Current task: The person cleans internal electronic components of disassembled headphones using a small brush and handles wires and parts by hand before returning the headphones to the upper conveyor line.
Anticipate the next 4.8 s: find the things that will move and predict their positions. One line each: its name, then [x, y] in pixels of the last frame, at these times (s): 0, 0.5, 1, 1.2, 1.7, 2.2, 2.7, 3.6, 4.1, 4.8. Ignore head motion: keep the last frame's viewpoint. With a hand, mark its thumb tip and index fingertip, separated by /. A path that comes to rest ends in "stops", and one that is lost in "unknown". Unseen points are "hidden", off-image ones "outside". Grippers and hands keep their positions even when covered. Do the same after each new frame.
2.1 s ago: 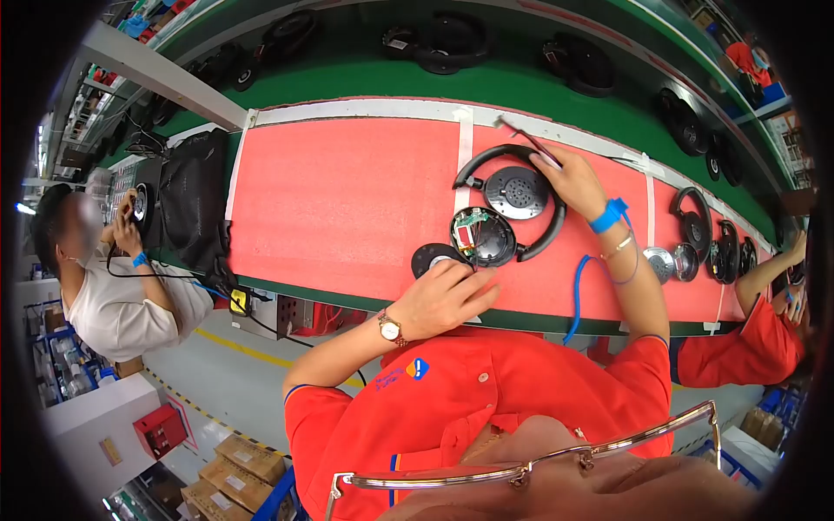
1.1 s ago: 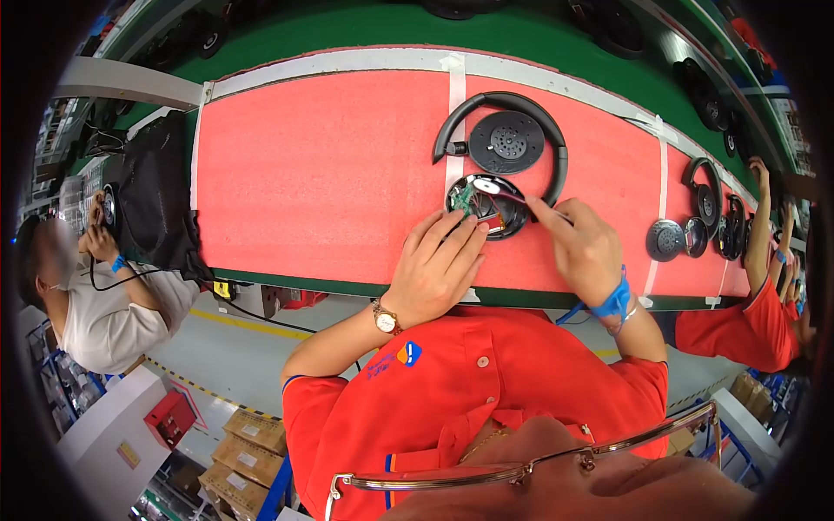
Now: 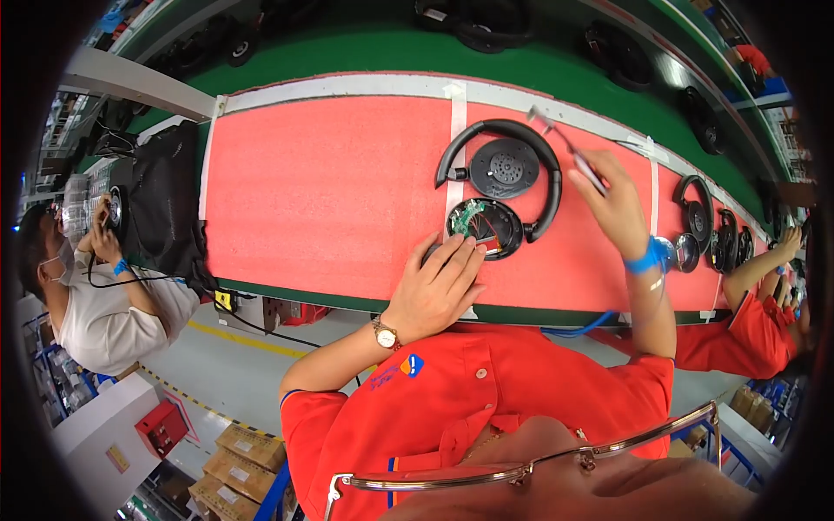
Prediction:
purple and white toothbrush: [569, 147] [556, 102] [451, 31] [459, 5] [475, 14] [478, 31] [474, 28] [494, 31] [556, 98] [505, 215]
black headphones with open earcup 1: [499, 186] [502, 183] [390, 50] [381, 12] [414, 24] [416, 24] [419, 16] outside stops
black headphones with open earcup 2: [287, 12] [287, 12] [287, 12] [287, 12] [287, 12] outside outside [427, 131] [513, 176] [498, 174]
left hand: [478, 288]/[481, 250] [458, 291]/[467, 258] [334, 79]/[314, 55] [330, 59]/[304, 41] [375, 11]/outside [328, 17]/outside [305, 1]/outside [392, 193]/[353, 151] [396, 209]/[413, 191] [459, 273]/[474, 254]
right hand: [577, 170]/[577, 143] [543, 146]/[543, 139] [451, 74]/[445, 56] [413, 48]/[430, 34] [445, 19]/[450, 34] [454, 27]/[459, 34] [450, 24]/[451, 27] [485, 69]/[464, 57] [554, 121]/[540, 106] [545, 241]/[518, 207]

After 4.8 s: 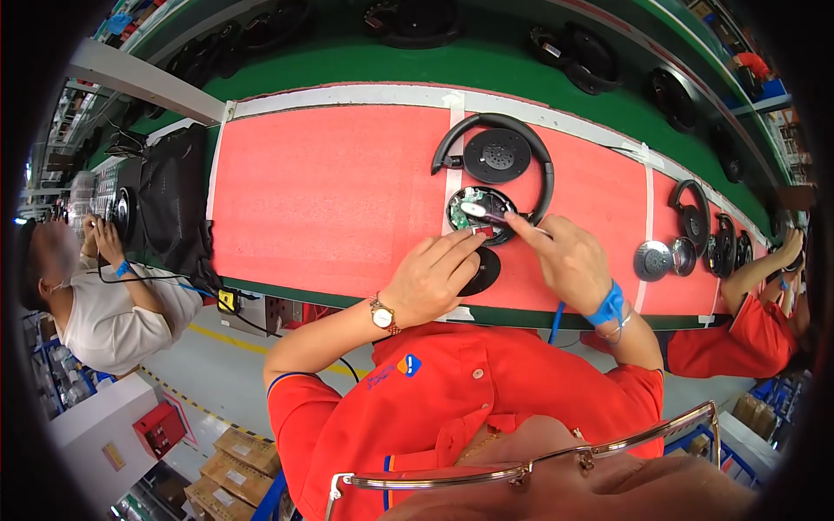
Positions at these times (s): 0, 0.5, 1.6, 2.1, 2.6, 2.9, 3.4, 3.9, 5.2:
purple and white toothbrush: [502, 219] [495, 219] [568, 152] [548, 124] [553, 127] stops
right hand: [541, 244]/[514, 211] [536, 250]/[509, 218] [567, 173]/[573, 143] [536, 158]/[531, 142] [539, 165]/[534, 139] stops

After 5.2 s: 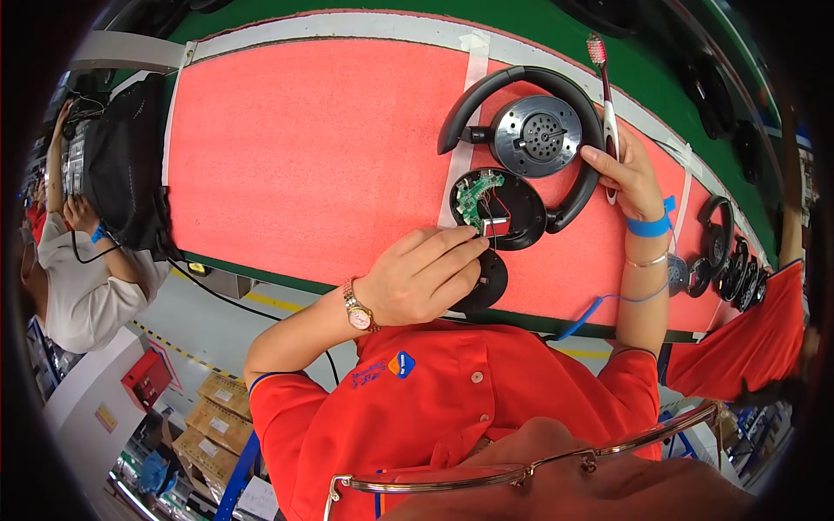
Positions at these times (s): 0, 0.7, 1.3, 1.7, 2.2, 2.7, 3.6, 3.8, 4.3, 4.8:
purple and white toothbrush: [607, 109] [607, 110] [678, 101] [604, 13] [607, 41] [620, 51] [606, 33] [591, 28] [598, 68] [565, 112]
black headphones with open earcup 2: [524, 155] [526, 160] hidden outside outside [651, 11] [661, 12] outside stops
black headphones with open earcup 3: outside outside outside outside outside outside hidden hidden [554, 173] [549, 225]
left hand: [462, 276]/[469, 264] [459, 280]/[469, 262] [471, 130]/[457, 102] [468, 1]/outside outside outside outside outside [443, 211]/[454, 189] [472, 273]/[473, 219]
right hand: [583, 150]/[575, 115] [583, 148]/[575, 116] [624, 117]/[631, 82] [565, 50]/[582, 37] [578, 20]/[587, 28] [594, 30]/[589, 41] [583, 13]/[577, 21] [579, 11]/[578, 8] [568, 101]/[551, 73] [563, 131]/[557, 117]

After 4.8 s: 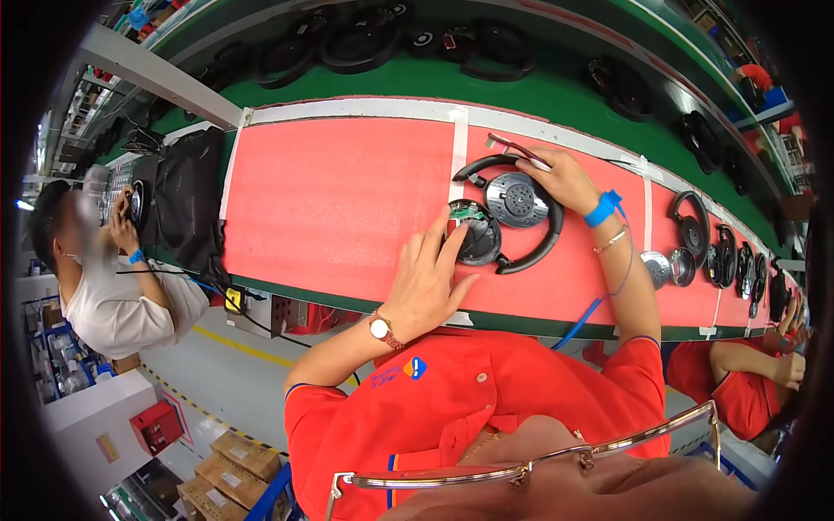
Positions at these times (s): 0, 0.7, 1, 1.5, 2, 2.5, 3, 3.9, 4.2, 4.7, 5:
purple and white toothbrush: [521, 151] [494, 249] [487, 253] [512, 243] [512, 241] [566, 165] [556, 101] [598, 119] [596, 116] [535, 72] [505, 63]
black headphones with open earcup 3: [508, 214] [501, 213] [501, 212] [501, 213] [501, 215] [512, 222] [525, 108] [587, 79] [587, 71] [507, 45] [490, 26]
black headphones with open earcup 4: [362, 39] [362, 39] [362, 39] [362, 39] [362, 39] [362, 39] [362, 39] [362, 39] [362, 39] [352, 24] [358, 17]
left hand: [470, 275]/[463, 228] [458, 285]/[470, 263] [458, 287]/[471, 265] [458, 288]/[472, 266] [458, 287]/[473, 268] [456, 289]/[471, 272] [437, 109]/[431, 75] [468, 57]/[446, 40] [451, 76]/[426, 44] [357, 60]/[330, 44] [349, 58]/[340, 44]
right hand: [520, 164]/[518, 157] [539, 273]/[502, 247] [535, 278]/[503, 248] [547, 275]/[519, 240] [552, 273]/[527, 241] [552, 192]/[547, 185] [545, 129]/[545, 114] [579, 111]/[577, 123] [579, 107]/[577, 118] [514, 69]/[517, 79] [491, 60]/[491, 55]

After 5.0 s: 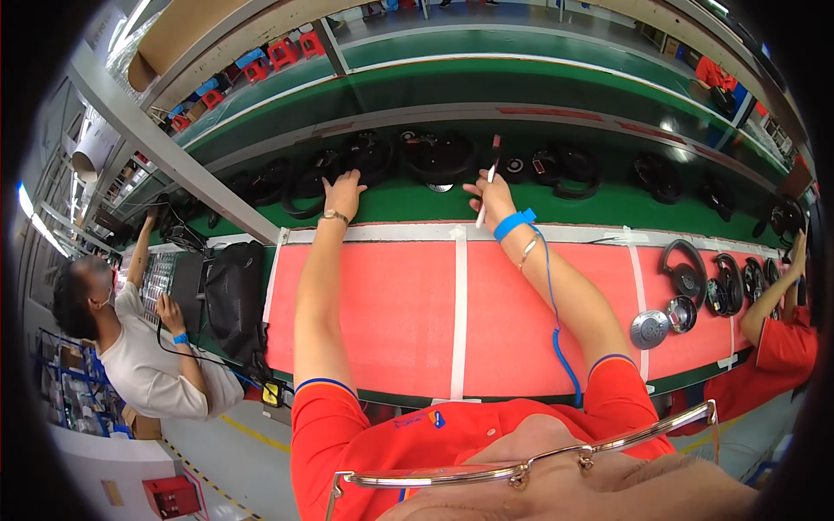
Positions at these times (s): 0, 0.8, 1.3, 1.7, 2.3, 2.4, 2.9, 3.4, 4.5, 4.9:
purple and white toothbrush: [490, 177] [527, 264] [552, 268] [529, 251] [502, 306] [514, 319] [503, 338] [497, 350] [542, 253] [546, 203]
black headphones with open earcup 4: [367, 155] [464, 299] [509, 324] [506, 301] [489, 304] [489, 305] [494, 306] [495, 306] [488, 305] [448, 231]
left hand: [365, 187]/[357, 174] [436, 319]/[416, 301] [451, 279]/[479, 261] [432, 327]/[441, 322] [489, 394]/[478, 386] [488, 394]/[479, 387] [490, 402]/[477, 391] [490, 403]/[477, 393] [489, 399]/[481, 390] [450, 281]/[447, 274]
right hand: [477, 178]/[478, 172] [516, 286]/[515, 296] [558, 298]/[538, 283] [537, 272]/[528, 263] [542, 320]/[519, 301] [547, 333]/[523, 313] [544, 349]/[511, 333] [535, 362]/[502, 344] [534, 284]/[537, 277] [517, 240]/[517, 225]

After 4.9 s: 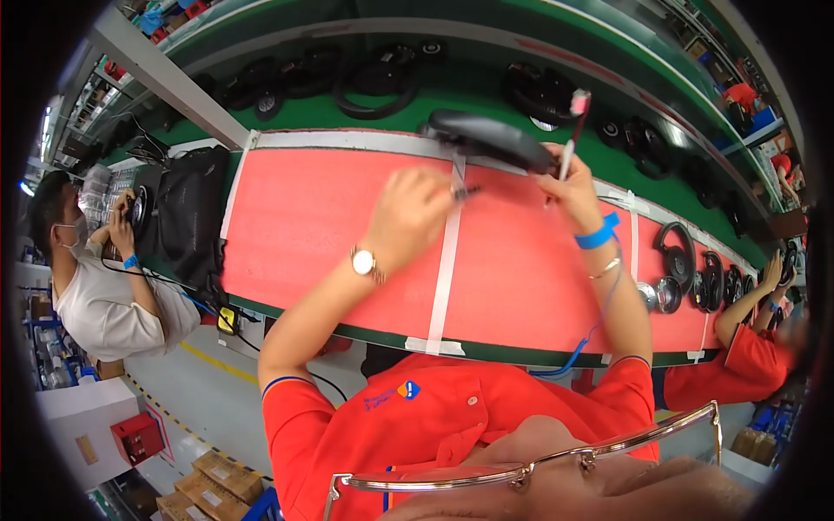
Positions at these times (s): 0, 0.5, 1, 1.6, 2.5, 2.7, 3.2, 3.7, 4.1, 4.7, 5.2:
purple and white toothbrush: [571, 143] [547, 113] [531, 117] [518, 118] [512, 220] [529, 206] [475, 161] [470, 221] [474, 276] [484, 264] [468, 283]
black headphones with open earcup 4: [487, 141] [492, 97] [500, 93] stops
black headphones with open earcup 5: [378, 82] [378, 82] [409, 71] [430, 53] [485, 279] [479, 270] [500, 238] [482, 224] stops
left hand: [450, 205]/[449, 197] [441, 92]/[435, 93] [411, 112]/[401, 88] [431, 93]/[413, 85] [391, 179]/[452, 217] [400, 187]/[429, 185] [448, 297]/[461, 277] [458, 317]/[472, 294] [463, 323]/[477, 303] stops
right hand: [530, 174]/[533, 158] [526, 105]/[519, 116] [517, 107]/[513, 123] [506, 108]/[491, 116] [543, 242]/[515, 246] [530, 226]/[520, 238] [487, 185]/[493, 166] [509, 243]/[489, 218] [515, 296]/[483, 273] [522, 291]/[493, 266] [512, 302]/[478, 282]

